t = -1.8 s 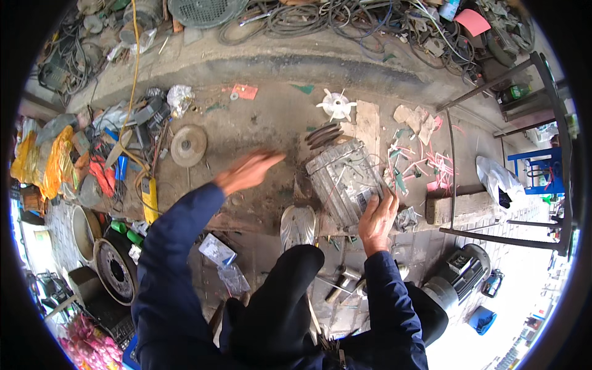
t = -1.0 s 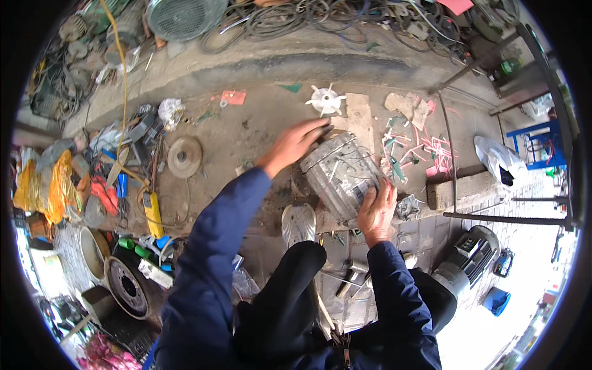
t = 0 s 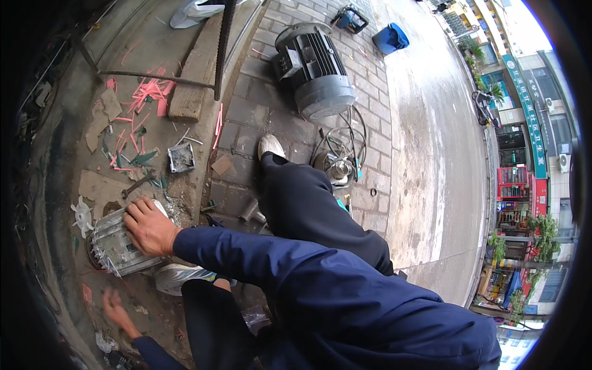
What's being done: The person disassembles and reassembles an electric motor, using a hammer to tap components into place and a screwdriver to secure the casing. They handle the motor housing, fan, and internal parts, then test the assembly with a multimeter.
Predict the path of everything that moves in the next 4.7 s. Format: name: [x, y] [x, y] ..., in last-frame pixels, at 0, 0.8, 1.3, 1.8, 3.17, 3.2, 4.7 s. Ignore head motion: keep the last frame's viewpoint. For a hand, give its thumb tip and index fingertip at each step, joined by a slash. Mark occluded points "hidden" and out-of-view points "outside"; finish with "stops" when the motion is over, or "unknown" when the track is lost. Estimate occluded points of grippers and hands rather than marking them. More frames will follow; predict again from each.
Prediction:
left hand: [112, 294]/[108, 287] [86, 284]/[85, 278] [88, 239]/[96, 242] [83, 254]/[86, 243] [144, 264]/[133, 261] [146, 264]/[133, 262] [155, 319]/[141, 304]
right hand: [132, 238]/[127, 218] [129, 241]/[125, 220] [134, 238]/[128, 219] [134, 232]/[128, 215] [134, 171]/[139, 163] [137, 147]/[142, 144] [330, 191]/[328, 194]

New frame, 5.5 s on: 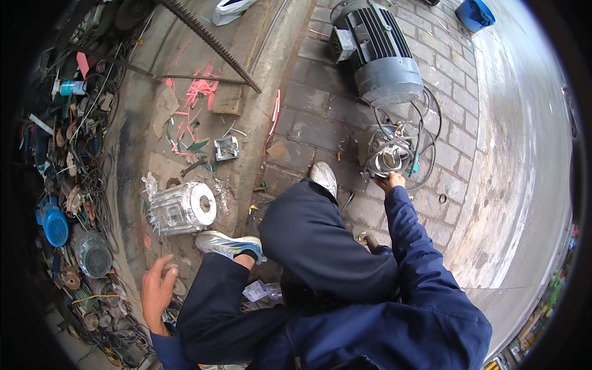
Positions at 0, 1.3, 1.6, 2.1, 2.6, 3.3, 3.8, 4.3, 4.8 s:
grey perforated fan cover: [385, 154] [282, 115] stops
shiny metal cylindrical cover: [386, 161] [339, 144] [339, 144] [337, 144] [285, 132] [282, 121] stops
blue and silver capacitors with black cable: [394, 148] [324, 114] [284, 109] [284, 109] [284, 109] [284, 109] [296, 119] [317, 126] [320, 129]
left hand: [174, 271]/[170, 257] [214, 246]/[213, 233] [218, 245]/[216, 234] [221, 249]/[220, 238] [222, 247]/[221, 236] [225, 248]/[225, 237] stops
right hand: [389, 171]/[384, 169] [353, 116]/[344, 106] [330, 151]/[323, 124] [332, 156]/[336, 128] [278, 130]/[294, 116] [335, 137]/[329, 125] [345, 158]/[346, 152] [361, 158]/[356, 147] [355, 138]/[353, 133]

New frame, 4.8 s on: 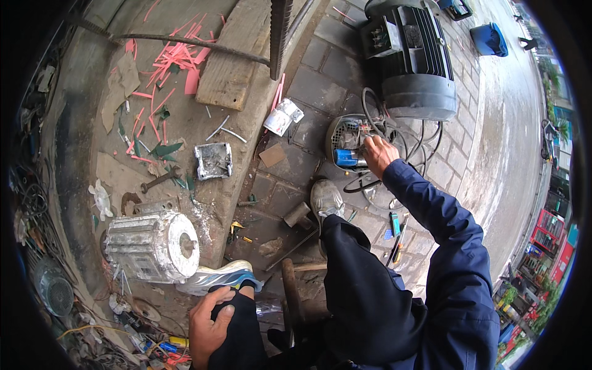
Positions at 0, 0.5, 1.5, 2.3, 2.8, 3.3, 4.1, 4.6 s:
white plastic fan impeller: hidden hidden [356, 153] [356, 153] [356, 153] [355, 153] [323, 169] [289, 174]
blue and silver capacitors with black cable: [359, 150] [360, 145] [398, 198] [388, 191] [389, 198] stops
right hand: [369, 151]/[369, 145] [382, 157]/[386, 155] [418, 222]/[421, 220] [390, 201]/[387, 193] [397, 166]/[399, 166] [365, 167]/[364, 138] [323, 192]/[331, 150] [292, 188]/[294, 158]

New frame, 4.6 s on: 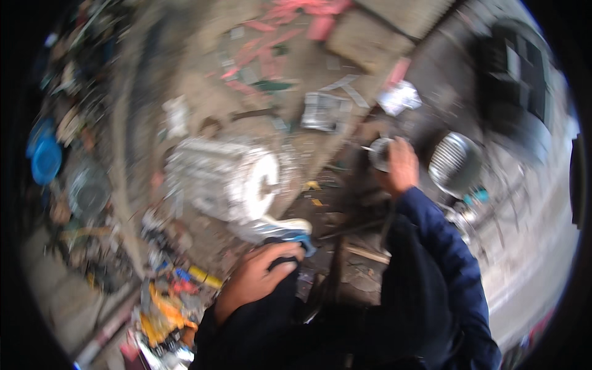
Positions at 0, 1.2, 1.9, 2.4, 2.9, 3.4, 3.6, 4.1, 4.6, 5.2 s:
white plastic fan impeller: [381, 154] [390, 163] [345, 188] [318, 187] [326, 212] [319, 204] [322, 199] [323, 195] [315, 193] [312, 192]
left hand: [289, 267]/[294, 247] [302, 252]/[306, 235] [317, 201]/[320, 186] [283, 212]/[290, 190] [313, 229]/[307, 215] [312, 231]/[307, 216] [274, 253]/[274, 238] [165, 141]/[175, 145] [175, 177]/[176, 169] [170, 171]/[175, 163]
right hand: [379, 169]/[392, 141] [407, 153]/[381, 158] [369, 155]/[336, 187] [445, 209]/[442, 187] [337, 230]/[350, 215] [325, 219]/[336, 208] [324, 207]/[331, 198] [332, 197]/[329, 199] [326, 192]/[321, 193] [321, 194]/[318, 195]

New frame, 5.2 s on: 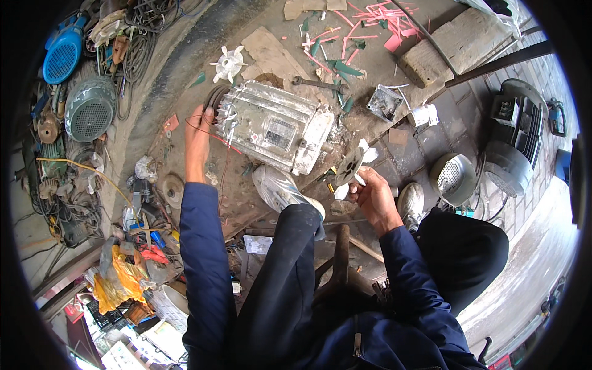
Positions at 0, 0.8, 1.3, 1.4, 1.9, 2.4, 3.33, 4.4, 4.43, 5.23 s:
white plastic fan impeller: [352, 166] [344, 159] [341, 153] [341, 151] [346, 151] [353, 158] [332, 153] stops
steel hammer with wooden handle: hidden hidden hidden hidden hidden hidden hidden [385, 197] [384, 197] [400, 187]
left hand: [211, 108]/[215, 104] [214, 89]/[220, 91] [220, 86]/[225, 85] [220, 85]/[224, 85] [220, 86]/[224, 84] [219, 85]/[224, 84] [218, 86]/[223, 85] [208, 91]/[213, 88] stops
right hand: [361, 169]/[356, 170] [362, 161]/[353, 163] [360, 149]/[348, 149] [359, 148]/[349, 148] [369, 148]/[357, 147] [377, 154]/[362, 147] [351, 148]/[348, 149] [379, 215]/[389, 212] [378, 214]/[388, 212] [390, 185]/[398, 189]

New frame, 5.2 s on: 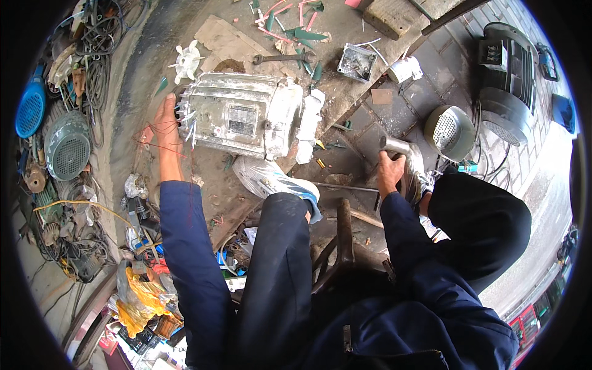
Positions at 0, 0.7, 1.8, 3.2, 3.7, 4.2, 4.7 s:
silver ribbed electric motor: [240, 115] [244, 111] [244, 112] [234, 111] [229, 112] stops
steel hammer with wooden handle: [394, 150] [337, 140] [346, 137] [340, 138] [327, 138] [331, 139] [327, 135]
left hand: [171, 93]/[177, 90] [173, 92]/[183, 89] [173, 91]/[181, 88] [177, 84]/[183, 86] [177, 83]/[184, 87] [175, 83]/[180, 89] [169, 88]/[177, 91]
right hand: [383, 150]/[393, 152] [323, 146]/[330, 149] [331, 139]/[332, 144] [324, 140]/[324, 147] [319, 138]/[319, 146] [318, 141]/[317, 148] [318, 137]/[319, 143]

